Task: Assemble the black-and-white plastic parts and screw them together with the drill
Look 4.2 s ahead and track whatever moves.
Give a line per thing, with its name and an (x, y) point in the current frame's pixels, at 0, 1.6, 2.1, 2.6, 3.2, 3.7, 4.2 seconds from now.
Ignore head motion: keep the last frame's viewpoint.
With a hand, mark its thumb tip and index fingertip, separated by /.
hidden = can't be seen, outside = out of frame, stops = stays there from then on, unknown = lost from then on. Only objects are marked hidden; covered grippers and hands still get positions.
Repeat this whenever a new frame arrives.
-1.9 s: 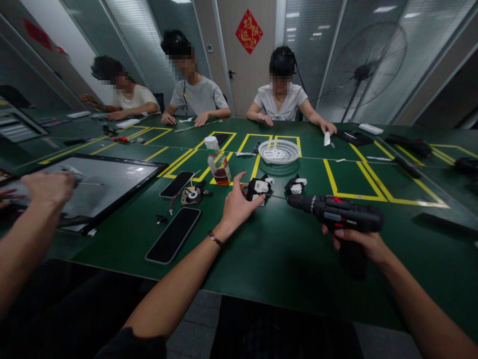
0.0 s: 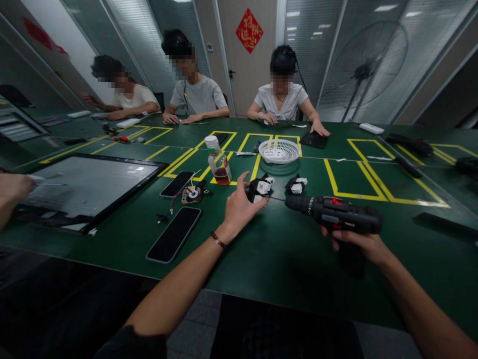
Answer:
black cordless drill: (344, 220) (386, 219) stops
black-and-white plastic part: (259, 191) (269, 201) (277, 209) (277, 202) (275, 196) (282, 201) (280, 202)
left hand: (265, 199)/(251, 174) (275, 212)/(267, 182) (280, 223)/(278, 193) (275, 215)/(277, 188) (280, 207)/(273, 186) (284, 215)/(280, 188) (283, 213)/(278, 189)
right hand: (335, 233)/(327, 221) (381, 228)/(368, 220) (383, 222)/(377, 233) (353, 213)/(357, 211) (290, 202)/(285, 203) (291, 207)/(287, 210) (291, 205)/(287, 208)

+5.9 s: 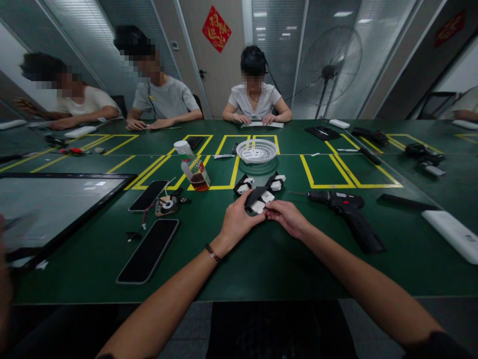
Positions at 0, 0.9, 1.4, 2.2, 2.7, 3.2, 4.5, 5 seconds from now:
black cordless drill: (348, 208) (348, 208) (374, 189) (314, 204) stops
black-and-white plastic part: (259, 200) (252, 197) (247, 196) (238, 192) stops
left hand: (263, 212)/(256, 190) (255, 204)/(252, 196) (247, 200)/(250, 196) (244, 195)/(238, 185) (245, 196)/(237, 187) (246, 196)/(237, 188) stops
right hand: (267, 205)/(266, 207) (345, 217)/(358, 217) (359, 209)/(351, 202) (313, 216)/(306, 217) (310, 218)/(303, 221) (310, 219)/(303, 221) (310, 220)/(306, 226) (311, 220)/(306, 225)

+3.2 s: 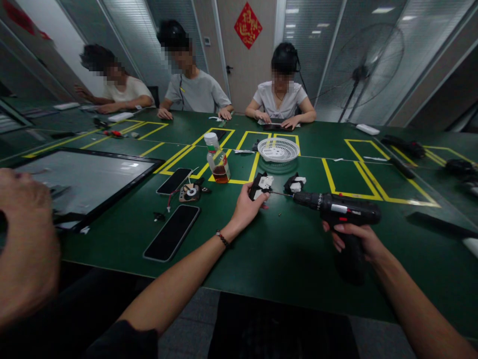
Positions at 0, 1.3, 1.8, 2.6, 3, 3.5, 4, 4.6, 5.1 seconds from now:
black cordless drill: (344, 214) (344, 216) (345, 215) (346, 216) (345, 216) (346, 216) (346, 216) (367, 225) (365, 220)
black-and-white plastic part: (260, 188) (260, 189) (260, 189) (260, 188) (260, 188) (261, 188) (261, 188) (273, 200) (273, 200)
left hand: (268, 193)/(259, 184) (269, 197)/(256, 184) (268, 197)/(256, 184) (269, 196)/(258, 184) (269, 197)/(257, 185) (269, 196)/(257, 184) (269, 197)/(257, 185) (277, 212)/(271, 189) (280, 213)/(272, 190)
right hand: (336, 227)/(327, 228) (336, 227)/(331, 233) (337, 227)/(331, 232) (338, 228)/(331, 233) (337, 228)/(331, 234) (337, 228)/(331, 234) (337, 229)/(332, 234) (359, 231)/(348, 235) (357, 218)/(366, 235)

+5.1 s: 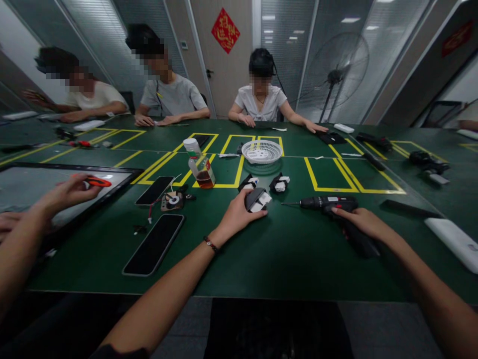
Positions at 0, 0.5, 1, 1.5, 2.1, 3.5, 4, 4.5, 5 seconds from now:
left hand: (265, 212)/(256, 191) (267, 210)/(256, 192) (269, 214)/(259, 195) (262, 205)/(252, 192) (258, 202)/(260, 197) (269, 212)/(261, 199) stops
right hand: (336, 210)/(345, 225) (294, 207)/(288, 197) (272, 211)/(266, 203) (276, 211)/(269, 202) (276, 213)/(272, 209) (275, 204)/(277, 202) (274, 206)/(278, 203) (274, 207)/(276, 204) (273, 209)/(272, 206)

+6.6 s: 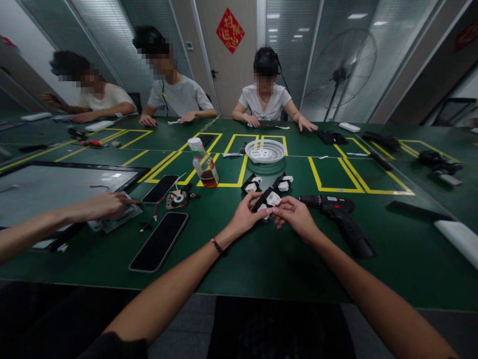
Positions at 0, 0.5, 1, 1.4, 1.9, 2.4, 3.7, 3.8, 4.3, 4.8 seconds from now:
black-and-white plastic part: (267, 202) (267, 204) (266, 203) (265, 202) (256, 196) (259, 197) (268, 213) stops
left hand: (272, 211)/(265, 197) (270, 209)/(265, 199) (270, 211)/(263, 196) (264, 203)/(265, 200) (251, 192)/(266, 196) (254, 195)/(267, 198) (272, 212)/(272, 210) stops
right hand: (275, 210)/(278, 207) (275, 210)/(277, 209) (274, 211)/(276, 208) (280, 203)/(278, 204) (275, 214)/(271, 205) (272, 214)/(270, 215) (274, 207)/(271, 207) (275, 207)/(272, 208) (276, 208)/(277, 203) (276, 208)/(275, 204)

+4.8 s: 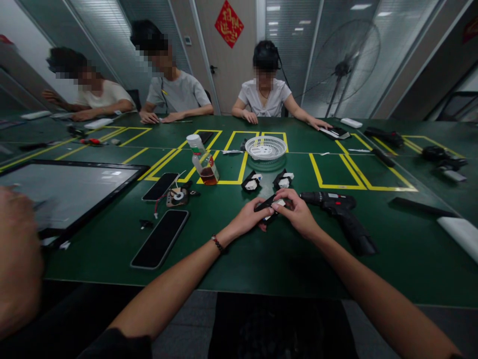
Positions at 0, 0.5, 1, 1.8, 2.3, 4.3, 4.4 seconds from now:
black-and-white plastic part: (270, 207) (270, 205) (269, 205) (269, 204) (268, 204) (316, 178) (316, 178)
left hand: (272, 210)/(270, 206) (270, 206)/(270, 204) (268, 205)/(270, 203) (265, 199)/(266, 204) (267, 199)/(267, 203) (279, 202)/(276, 190) (283, 196)/(279, 184)
right hand: (276, 206)/(275, 201) (278, 204)/(278, 190) (275, 207)/(272, 197) stops

